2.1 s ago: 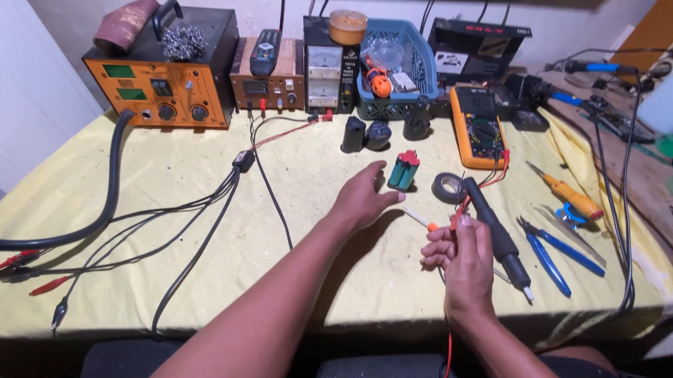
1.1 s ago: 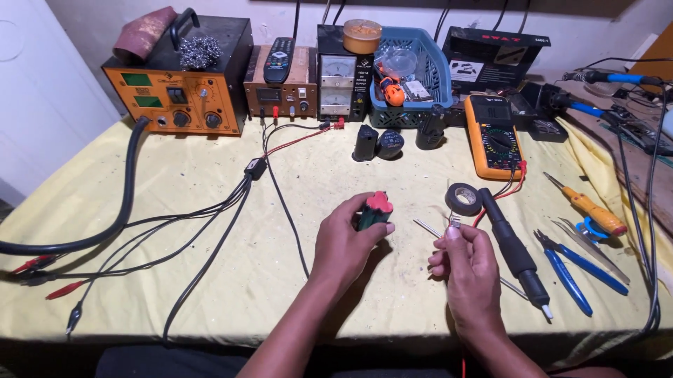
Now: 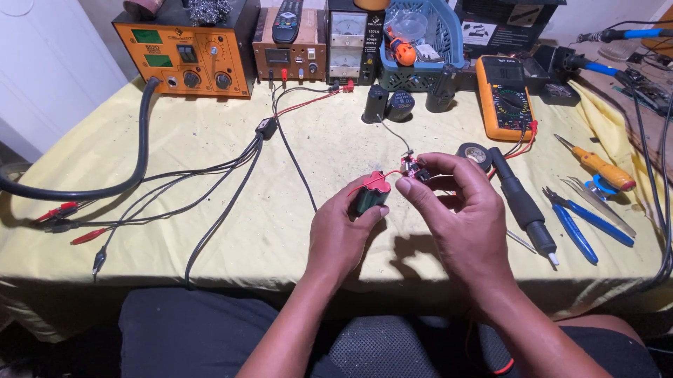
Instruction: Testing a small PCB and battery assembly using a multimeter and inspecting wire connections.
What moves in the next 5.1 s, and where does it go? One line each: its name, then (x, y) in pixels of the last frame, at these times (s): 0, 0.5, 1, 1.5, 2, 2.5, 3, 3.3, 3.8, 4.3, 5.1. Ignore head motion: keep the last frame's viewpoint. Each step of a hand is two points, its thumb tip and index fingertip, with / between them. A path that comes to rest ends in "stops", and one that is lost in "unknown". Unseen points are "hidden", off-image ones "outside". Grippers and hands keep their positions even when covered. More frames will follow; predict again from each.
green battery pack with red end cap: (371, 194) (372, 196) (374, 194) (373, 195) (380, 204) (376, 207) (370, 210) stops
small circuit board with red and black wires: (415, 169) (413, 171) (417, 176) (418, 180) (444, 178) (425, 188) (391, 192) (383, 193) (378, 196) stops
left hand: (384, 208)/(378, 174) (384, 211)/(381, 178) (386, 210)/(381, 179) (386, 211)/(382, 179) (392, 220)/(390, 190) (396, 223)/(370, 201) (391, 213)/(374, 192) (377, 205)/(377, 209) (386, 219)/(374, 206) (381, 228)/(372, 197) (384, 227)/(372, 194)
right hand: (403, 182)/(414, 163) (403, 182)/(412, 159) (410, 187)/(417, 166) (413, 191)/(418, 171) (442, 187)/(442, 175) (410, 197)/(427, 193) (373, 196)/(401, 200) (365, 200)/(396, 203) (382, 215)/(391, 180) (386, 205)/(368, 178) (382, 204)/(369, 182)

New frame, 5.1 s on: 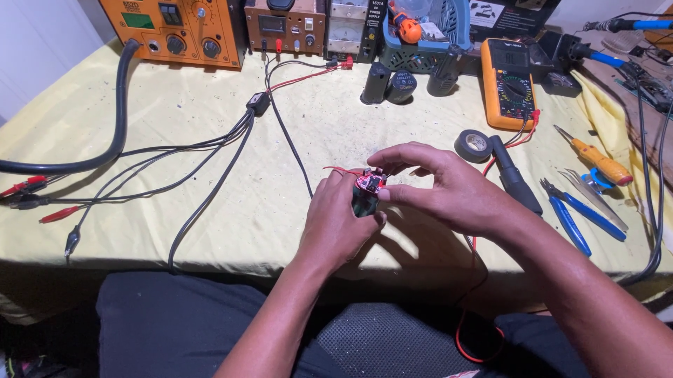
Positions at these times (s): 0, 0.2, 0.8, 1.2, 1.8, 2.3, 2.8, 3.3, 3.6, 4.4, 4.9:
left hand: (380, 213)/(368, 179) (379, 213)/(369, 185) (382, 214)/(367, 179) (377, 219)/(369, 171) (367, 215)/(357, 169) (369, 212)/(357, 167) (375, 214)/(360, 168) (379, 209)/(361, 168) (382, 203)/(364, 165) stops
right hand: (381, 190)/(368, 166) (376, 190)/(365, 167) (398, 186)/(373, 166) (385, 180)/(371, 162) (377, 185)/(367, 174) (378, 182)/(374, 177) (379, 183)/(369, 176) (382, 180)/(375, 174) stops

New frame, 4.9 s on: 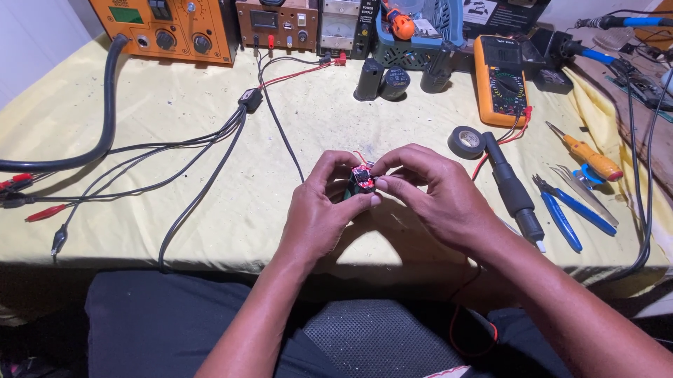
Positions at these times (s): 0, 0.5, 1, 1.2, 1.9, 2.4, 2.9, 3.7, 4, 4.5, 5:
left hand: (380, 201)/(362, 164) (379, 201)/(360, 162) (378, 198)/(360, 162) (378, 198)/(362, 162) (384, 196)/(362, 156) (381, 194)/(364, 160) (366, 185)/(362, 158) (363, 186)/(361, 158) (363, 186)/(361, 158) (362, 186)/(361, 157) (380, 197)/(363, 160)
right hand: (378, 179)/(372, 173) (377, 178)/(372, 172) (377, 180)/(371, 171) (378, 182)/(370, 171) (394, 183)/(389, 150) (386, 180)/(379, 162) (382, 171)/(371, 162) stops

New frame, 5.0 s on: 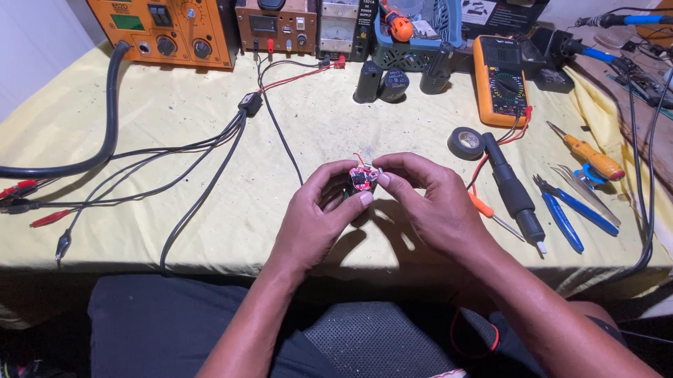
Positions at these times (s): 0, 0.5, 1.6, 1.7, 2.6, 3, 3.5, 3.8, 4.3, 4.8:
left hand: (378, 200)/(362, 163) (376, 201)/(361, 164) (380, 197)/(358, 161) (381, 198)/(359, 163) (379, 195)/(359, 164) (379, 196)/(363, 166) (378, 196)/(362, 167) (381, 200)/(361, 166) (379, 208)/(359, 164) (356, 221)/(359, 163)
right hand: (382, 175)/(370, 162) (381, 177)/(369, 163) (438, 180)/(437, 159) (433, 188)/(437, 165) (430, 196)/(432, 173) (430, 196)/(432, 173) (428, 196)/(431, 172) (427, 196)/(431, 173) (431, 198)/(433, 173) (435, 204)/(434, 175)

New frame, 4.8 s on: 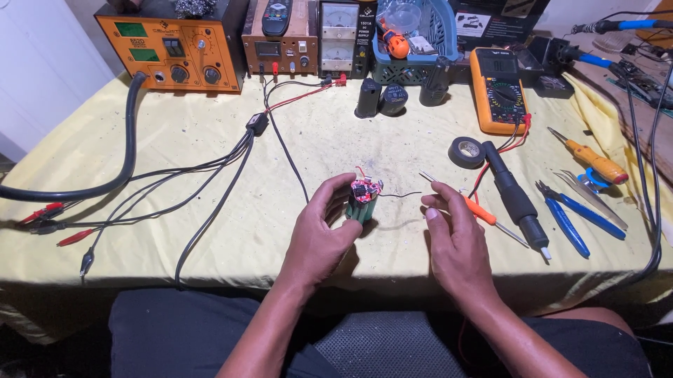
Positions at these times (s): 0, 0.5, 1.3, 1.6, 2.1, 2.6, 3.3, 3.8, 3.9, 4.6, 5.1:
left hand: (358, 231)/(359, 175) (376, 223)/(358, 176) (371, 223)/(360, 181) (371, 223)/(361, 181) (381, 209)/(363, 174) (381, 206)/(365, 173) (380, 205)/(366, 173) (374, 199)/(367, 172) stops
right hand: (434, 212)/(433, 184) (432, 214)/(433, 184) (427, 217)/(423, 184) (410, 218)/(406, 186) (403, 209)/(402, 180) (388, 183)/(378, 172) (393, 184)/(378, 175) (398, 198)/(393, 183) (399, 196)/(393, 183) (384, 209)/(379, 209) (386, 194)/(378, 181)

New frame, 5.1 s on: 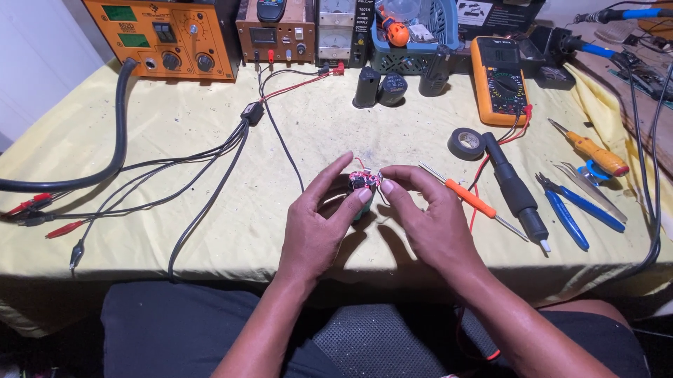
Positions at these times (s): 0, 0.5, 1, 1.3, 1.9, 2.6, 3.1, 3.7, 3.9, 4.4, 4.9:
left hand: (371, 194)/(353, 155) (372, 192)/(356, 165) (374, 196)/(356, 166) (375, 202)/(357, 166) (376, 204)/(358, 168) (374, 203)/(355, 167) (377, 206)/(354, 165) (375, 195)/(357, 165) (375, 198)/(357, 167) (378, 199)/(360, 167) (381, 202)/(354, 162)
right hand: (383, 187)/(375, 173) (381, 177)/(371, 170) (380, 177)/(370, 167) (377, 179)/(368, 167) (378, 177)/(369, 168) (379, 179)/(370, 164) (391, 178)/(381, 161) (396, 179)/(379, 173) (392, 179)/(378, 172) (381, 178)/(369, 173) (388, 175)/(373, 170)

